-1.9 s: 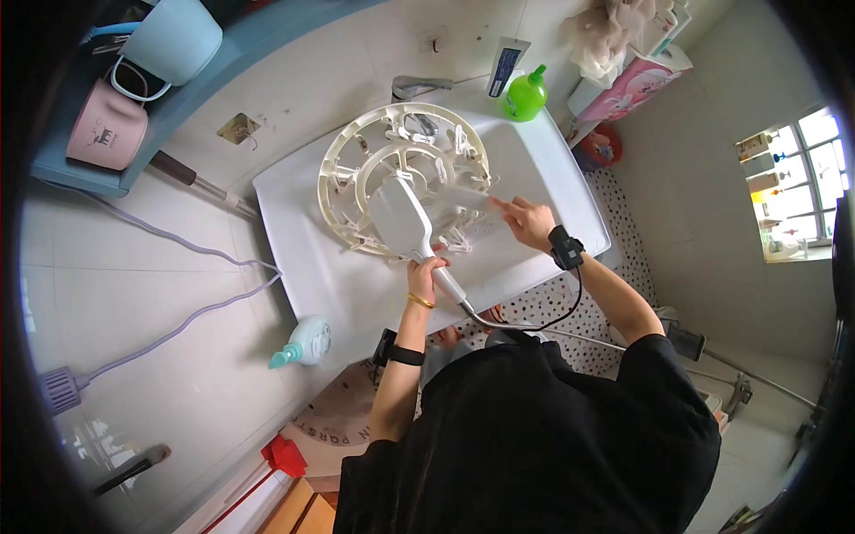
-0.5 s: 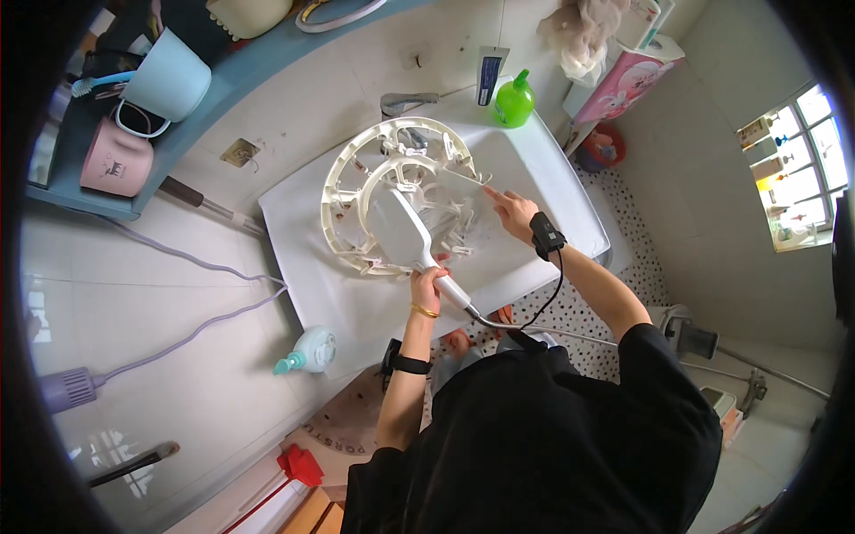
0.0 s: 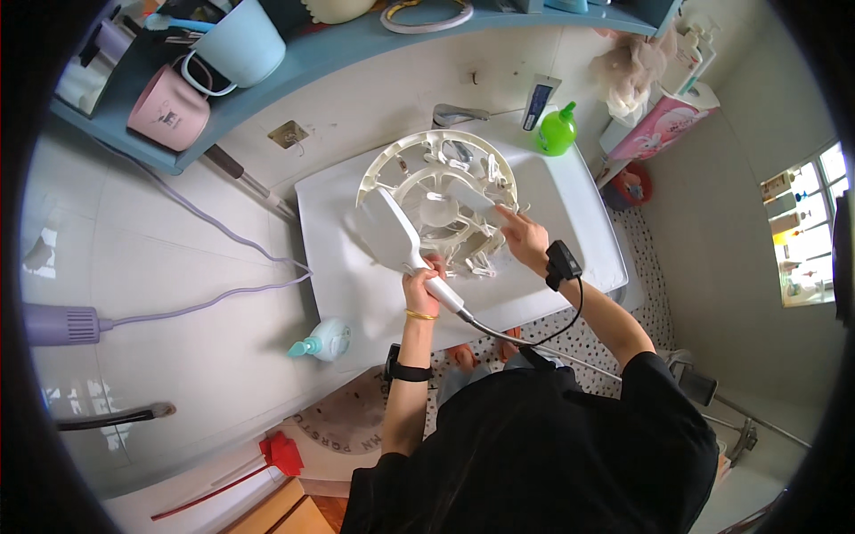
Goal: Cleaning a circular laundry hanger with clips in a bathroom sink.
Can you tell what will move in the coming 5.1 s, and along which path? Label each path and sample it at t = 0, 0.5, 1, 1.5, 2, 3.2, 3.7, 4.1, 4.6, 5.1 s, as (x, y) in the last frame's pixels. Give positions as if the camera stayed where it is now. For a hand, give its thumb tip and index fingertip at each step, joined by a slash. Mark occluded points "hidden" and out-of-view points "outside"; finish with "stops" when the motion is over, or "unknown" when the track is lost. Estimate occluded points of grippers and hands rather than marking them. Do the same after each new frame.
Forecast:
white handheld shower head: (397, 239) (363, 224) (373, 234) (380, 231) (377, 235) (370, 231) (378, 231) (381, 230) (377, 213) (416, 216)
white scrub brush with dark bristles: (482, 203) (412, 191) (406, 172) (399, 183) (403, 183) (409, 169) (403, 176) (405, 176) (412, 179) (499, 187)
left hand: (431, 274)/(429, 268) (396, 250)/(395, 247) (406, 262)/(405, 251) (413, 263)/(410, 253) (411, 265)/(409, 255) (401, 264)/(400, 258) (410, 266)/(408, 256) (412, 267)/(410, 259) (404, 251)/(405, 242) (443, 259)/(439, 252)
right hand: (505, 231)/(498, 207) (445, 214)/(433, 191) (425, 202)/(419, 175) (422, 213)/(415, 186) (425, 214)/(419, 183) (428, 204)/(423, 175) (419, 210)/(420, 182) (418, 207)/(420, 179) (431, 208)/(425, 178) (516, 221)/(517, 196)

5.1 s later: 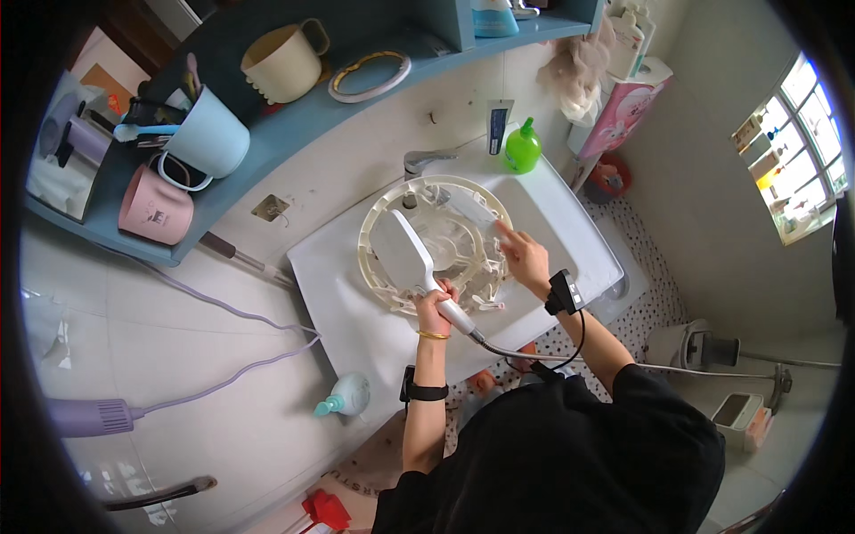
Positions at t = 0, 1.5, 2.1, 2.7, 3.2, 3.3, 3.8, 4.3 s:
white handheld shower head: (410, 262) (430, 224) (428, 224) (427, 205) (435, 206) (440, 206) (436, 226) (431, 291)
white scrub brush with dark bristles: (482, 216) (459, 198) (468, 202) (517, 230) (512, 217) (500, 204) (508, 208) (488, 273)
left hand: (444, 296)/(439, 291) (461, 258)/(457, 253) (459, 258)/(454, 255) (456, 238)/(454, 238) (464, 238)/(463, 238) (467, 240)/(465, 239) (468, 262)/(463, 257) (468, 316)/(464, 311)
right hand: (505, 245)/(501, 221) (473, 228)/(472, 210) (476, 232)/(475, 214) (521, 247)/(523, 237) (522, 241)/(522, 227) (513, 232)/(511, 217) (521, 233)/(518, 218) (507, 278)/(502, 266)

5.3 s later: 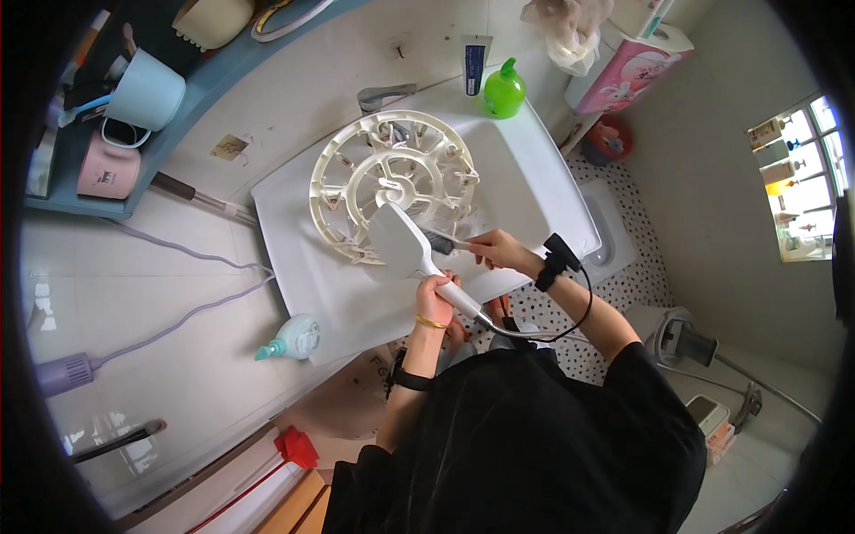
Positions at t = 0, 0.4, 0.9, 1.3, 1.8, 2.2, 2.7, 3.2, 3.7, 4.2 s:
round cream laundry hanger with clips: (394, 188) (394, 188) (394, 188) (394, 188) (394, 188) (394, 188) (396, 188) (388, 209) (434, 254) (457, 243)
white handheld shower head: (407, 251) (379, 257) (418, 235) (424, 227) (265, 172) (336, 95) (408, 89) (397, 119) (451, 171) (480, 177)
white scrub brush with dark bristles: (452, 243) (558, 190) (546, 194) stops
left hand: (439, 280)/(438, 276) (417, 281)/(417, 276) (461, 261)/(462, 257) (398, 234)/(412, 218) (347, 242)/(355, 228) (331, 250)/(338, 239) (322, 160)/(314, 160) (343, 183)/(345, 186) (446, 285)/(438, 264) (414, 237)/(417, 223)
right hand: (474, 247)/(470, 249) (567, 218)/(567, 195) (471, 282)/(470, 247) (464, 266)/(466, 248) (312, 198)/(317, 175) (368, 133)/(382, 113) (444, 138)/(451, 125) (451, 166)/(451, 153) (496, 240)/(500, 208) (519, 246)/(517, 226)

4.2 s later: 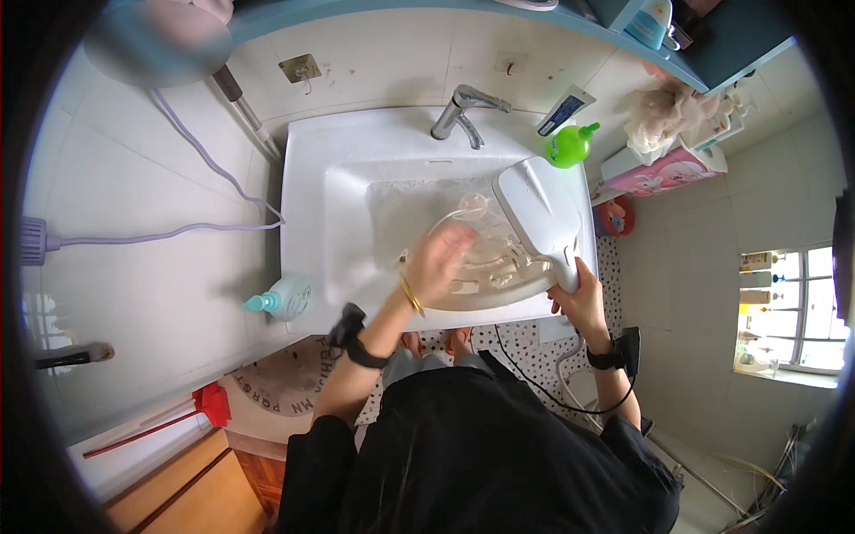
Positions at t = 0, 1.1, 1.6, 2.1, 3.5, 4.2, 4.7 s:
round cream laundry hanger with clips: (481, 263) (483, 280) (478, 269) (474, 223) (451, 209) (443, 219) (441, 220)
white handheld shower head: (541, 215) (541, 239) (536, 212) (491, 215) (451, 192) (514, 173) (546, 177)
left hand: (462, 245)/(469, 233) (423, 230)/(427, 223) (491, 308)/(489, 275) (461, 236)/(452, 216) (398, 196)/(401, 183) (398, 201)/(400, 190) (382, 219)/(383, 203)
right hand: (553, 288)/(555, 270) (558, 302)/(561, 283) (551, 283)/(555, 262) (529, 283)/(543, 245) (499, 265)/(505, 224) (528, 249)/(540, 216) (563, 232)/(562, 211)

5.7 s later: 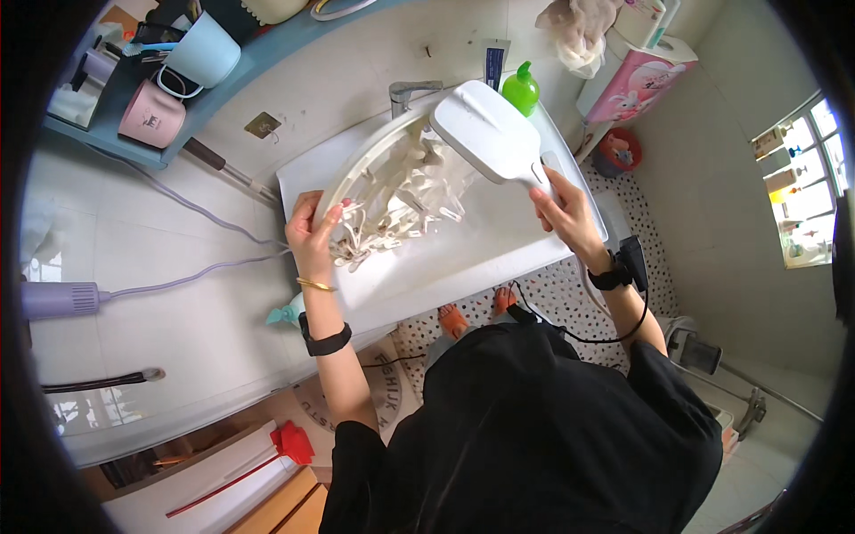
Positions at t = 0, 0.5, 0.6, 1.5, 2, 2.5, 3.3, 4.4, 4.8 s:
round cream laundry hanger with clips: (397, 184) (392, 182) (388, 185) (417, 188) (409, 193) (400, 214) (446, 249) stops
white handheld shower head: (493, 138) (426, 195) (439, 193) (383, 203) (382, 197) (449, 140) (519, 182) (447, 234) (461, 223)
left hand: (340, 207)/(336, 199) (333, 205)/(332, 198) (331, 208)/(330, 202) (305, 202)/(334, 184) (278, 216)/(334, 191) (294, 216)/(344, 217) (481, 307)/(468, 297) (393, 286)/(376, 276) (395, 277)/(382, 269)
right hand: (528, 193)/(528, 173) (484, 238)/(487, 213) (490, 238)/(492, 212) (442, 246)/(442, 210) (443, 233)/(445, 194) (499, 182)/(502, 162) (552, 223)/(551, 212) (493, 266)/(492, 246) (501, 257)/(503, 242)

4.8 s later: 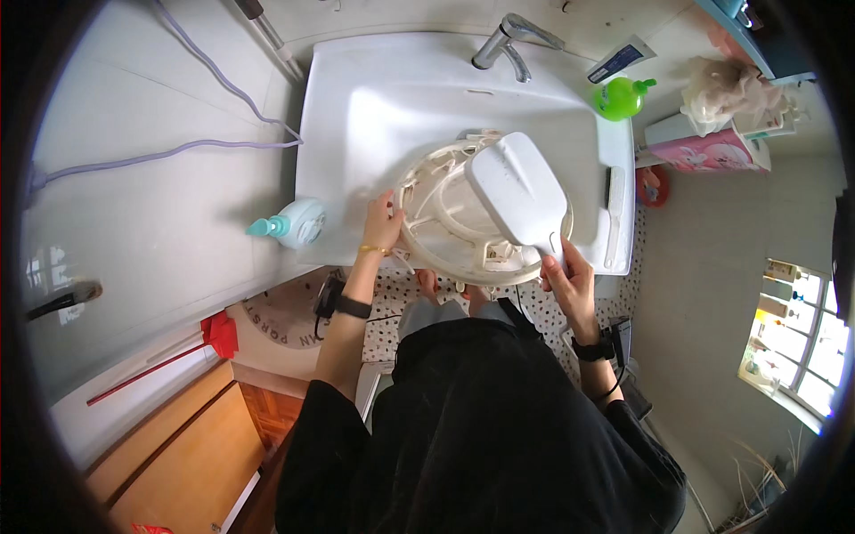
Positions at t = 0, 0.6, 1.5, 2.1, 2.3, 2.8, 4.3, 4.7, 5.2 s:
white handheld shower head: (520, 196) (583, 190) (574, 215) (565, 222) (555, 215) (561, 218) (450, 229) (445, 242) (440, 229)
white scrub brush with dark bristles: (615, 214) (615, 214) (615, 214) (615, 214) (615, 214) (615, 214) (615, 214) (620, 196) (514, 213)
left hand: (405, 209)/(392, 194) (481, 237)/(475, 198) (513, 237)/(512, 213) (474, 230)/(467, 200) (475, 258)/(471, 226) (438, 254)/(440, 235) (468, 278)/(478, 268) (447, 279)/(477, 277) (447, 264)/(480, 261)
right hand: (549, 255)/(549, 236) (586, 253)/(592, 234) (581, 275)/(586, 257) (574, 281)/(578, 264) (570, 273)/(576, 257) (572, 278)/(577, 261) (528, 277)/(537, 260) (614, 220)/(626, 206) (540, 231)/(524, 212)

